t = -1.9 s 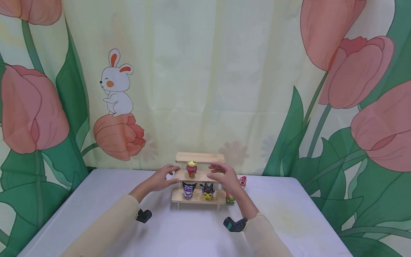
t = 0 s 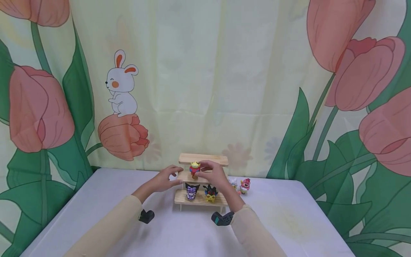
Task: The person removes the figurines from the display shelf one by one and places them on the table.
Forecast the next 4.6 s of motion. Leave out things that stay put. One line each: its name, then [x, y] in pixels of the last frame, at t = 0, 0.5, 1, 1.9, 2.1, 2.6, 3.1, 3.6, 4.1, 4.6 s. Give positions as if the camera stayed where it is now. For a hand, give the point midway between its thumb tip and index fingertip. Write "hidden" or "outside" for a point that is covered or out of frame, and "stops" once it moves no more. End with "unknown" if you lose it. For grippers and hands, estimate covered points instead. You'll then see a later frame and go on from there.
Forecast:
red figurine with yellow-green head: [195, 169] [195, 169] [195, 168] [203, 168] [207, 170] [216, 170] [218, 170] [221, 171] [228, 173] [234, 176]
right hand: [199, 168] [197, 169] [197, 169] [206, 168] [210, 169] [219, 170] [222, 171] [225, 171] [232, 173] [238, 176]

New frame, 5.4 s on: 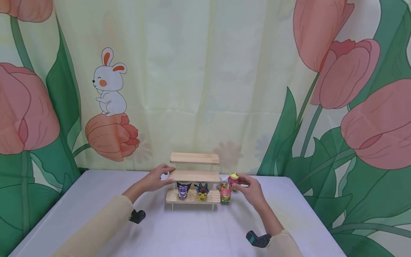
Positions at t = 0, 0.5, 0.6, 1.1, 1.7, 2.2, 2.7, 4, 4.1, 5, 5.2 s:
red figurine with yellow-green head: [233, 181] [237, 183] [238, 184] [238, 188] [238, 194] stops
right hand: [238, 180] [243, 184] [243, 185] [243, 189] [244, 195] [243, 196] [243, 196] [245, 191] [246, 191] [244, 187] [242, 186]

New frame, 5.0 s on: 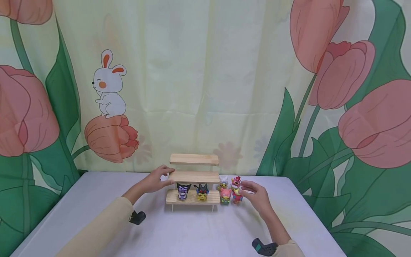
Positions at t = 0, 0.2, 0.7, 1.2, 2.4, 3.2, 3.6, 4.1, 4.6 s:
right hand: [243, 187] [242, 187] [236, 187] [233, 188] [221, 190] [213, 190] [210, 191] [208, 192] [205, 192]

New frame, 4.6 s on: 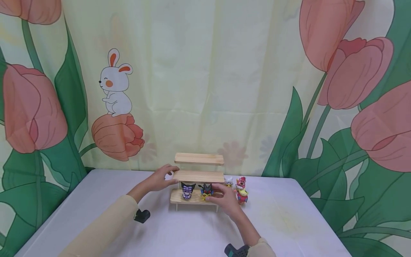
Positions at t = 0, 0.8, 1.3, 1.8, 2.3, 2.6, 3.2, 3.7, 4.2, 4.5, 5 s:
yellow figurine with dark pointed hood: [206, 192] [206, 192] [209, 192] [213, 193] [219, 195] [221, 194] [227, 196] [229, 198] [231, 199] [232, 200] [233, 203]
right hand: [210, 192] [209, 194] [211, 193] [216, 194] [221, 196] [224, 196] [230, 199] [233, 199] [235, 201] [237, 202] [239, 205]

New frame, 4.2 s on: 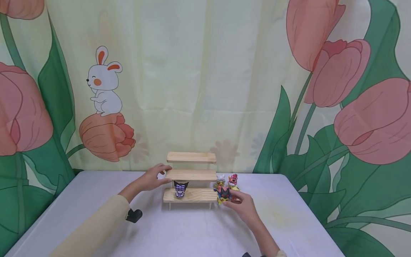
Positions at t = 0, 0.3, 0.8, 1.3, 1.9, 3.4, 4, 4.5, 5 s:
yellow figurine with dark pointed hood: [223, 196] [224, 197] [226, 199] [225, 202] [223, 205] [222, 212] stops
right hand: [228, 198] [229, 199] [231, 201] [230, 205] [228, 208] [226, 214] [225, 210] [226, 205] [225, 201]

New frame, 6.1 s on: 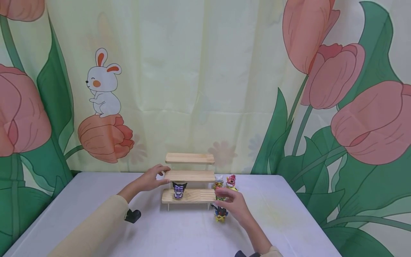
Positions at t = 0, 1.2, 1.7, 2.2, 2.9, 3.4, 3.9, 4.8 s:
right hand: [218, 196] [208, 193] [205, 191] [201, 191] [197, 190] [194, 191] [191, 190] [185, 189]

